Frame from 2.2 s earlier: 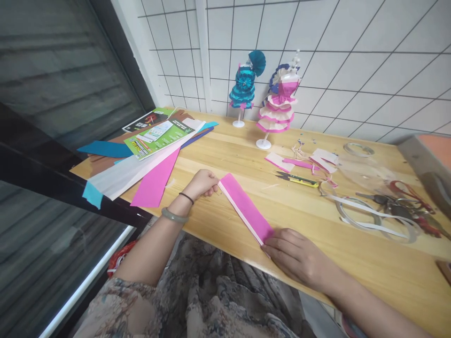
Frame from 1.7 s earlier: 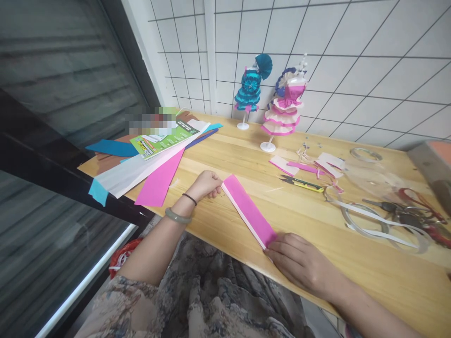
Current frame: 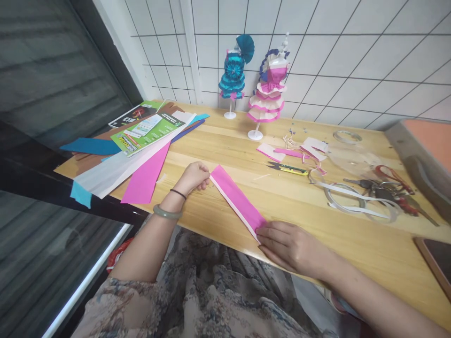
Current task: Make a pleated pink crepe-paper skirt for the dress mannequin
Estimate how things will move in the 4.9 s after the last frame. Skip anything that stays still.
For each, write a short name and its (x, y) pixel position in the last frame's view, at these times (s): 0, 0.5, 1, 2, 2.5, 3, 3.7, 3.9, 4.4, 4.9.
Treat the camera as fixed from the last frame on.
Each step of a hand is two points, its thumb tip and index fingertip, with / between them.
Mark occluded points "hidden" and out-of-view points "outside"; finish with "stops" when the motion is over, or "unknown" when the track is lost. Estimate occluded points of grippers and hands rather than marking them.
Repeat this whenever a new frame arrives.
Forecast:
pink crepe-paper strip with pale edge: (237, 202) (238, 197) (241, 202) (255, 189) (253, 196) (254, 189) (255, 176) (253, 173) (249, 164) (241, 156)
left hand: (210, 177)/(208, 173) (217, 176)/(213, 186) (241, 200)/(247, 200) (256, 165)/(259, 162) (258, 171)/(257, 173) (258, 173)/(258, 177) (256, 182)/(258, 184) (255, 182)/(258, 182) (251, 172)/(253, 172) (243, 161)/(242, 159)
right hand: (264, 248)/(258, 244) (267, 238)/(258, 236) (268, 246)/(259, 245) (282, 189)/(281, 179) (250, 154)/(251, 160) (251, 147)/(255, 151) (246, 136)/(251, 138) (240, 135)/(243, 135) (242, 128)/(241, 117) unknown

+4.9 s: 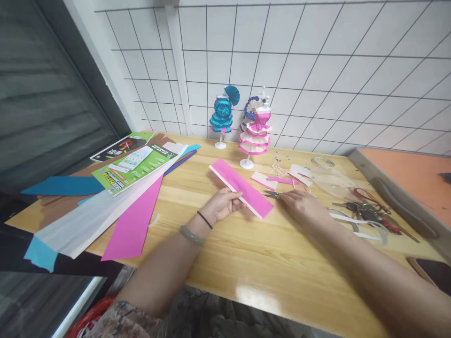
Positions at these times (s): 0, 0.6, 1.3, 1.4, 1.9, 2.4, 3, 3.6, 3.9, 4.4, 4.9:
pink crepe-paper strip with pale edge: (241, 189) (233, 181) (235, 182) (236, 181) (236, 183) (236, 183) (226, 174) (235, 179) stops
yellow-handled thread snips: (284, 199) (285, 202) (281, 211) (281, 211) (280, 211) stops
left hand: (244, 194)/(242, 192) (239, 188)/(235, 187) (242, 189)/(238, 189) (241, 189)/(237, 190) (243, 189)/(238, 191) (245, 190)/(239, 193) (234, 182)/(228, 188) (242, 188)/(236, 191) (244, 190)/(240, 190) stops

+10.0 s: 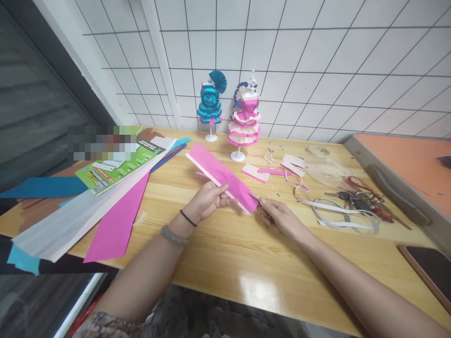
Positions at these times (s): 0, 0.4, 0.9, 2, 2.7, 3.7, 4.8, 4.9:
pink crepe-paper strip with pale edge: (222, 177) (219, 176) (220, 177) (231, 186) (229, 186) (220, 179) stops
left hand: (231, 186)/(232, 185) (228, 184)/(230, 182) (229, 186)/(231, 184) (238, 195)/(240, 191) (234, 193)/(239, 191) (226, 185)/(228, 185) stops
right hand: (259, 199)/(265, 218) (268, 192)/(267, 210) (260, 202)/(262, 216) (250, 208)/(258, 204) (254, 204)/(258, 203) (262, 203)/(259, 210) (259, 201)/(257, 207) (259, 200)/(257, 204)

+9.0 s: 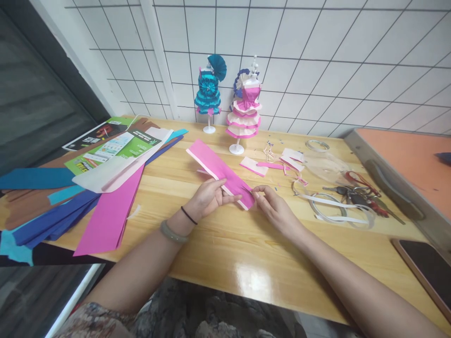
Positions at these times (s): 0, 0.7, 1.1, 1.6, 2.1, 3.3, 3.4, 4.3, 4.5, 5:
left hand: (229, 180)/(231, 180) (228, 180)/(230, 179) (228, 180)/(230, 179) (228, 180)/(230, 179) (229, 178)/(229, 182) (235, 183)/(239, 183) stops

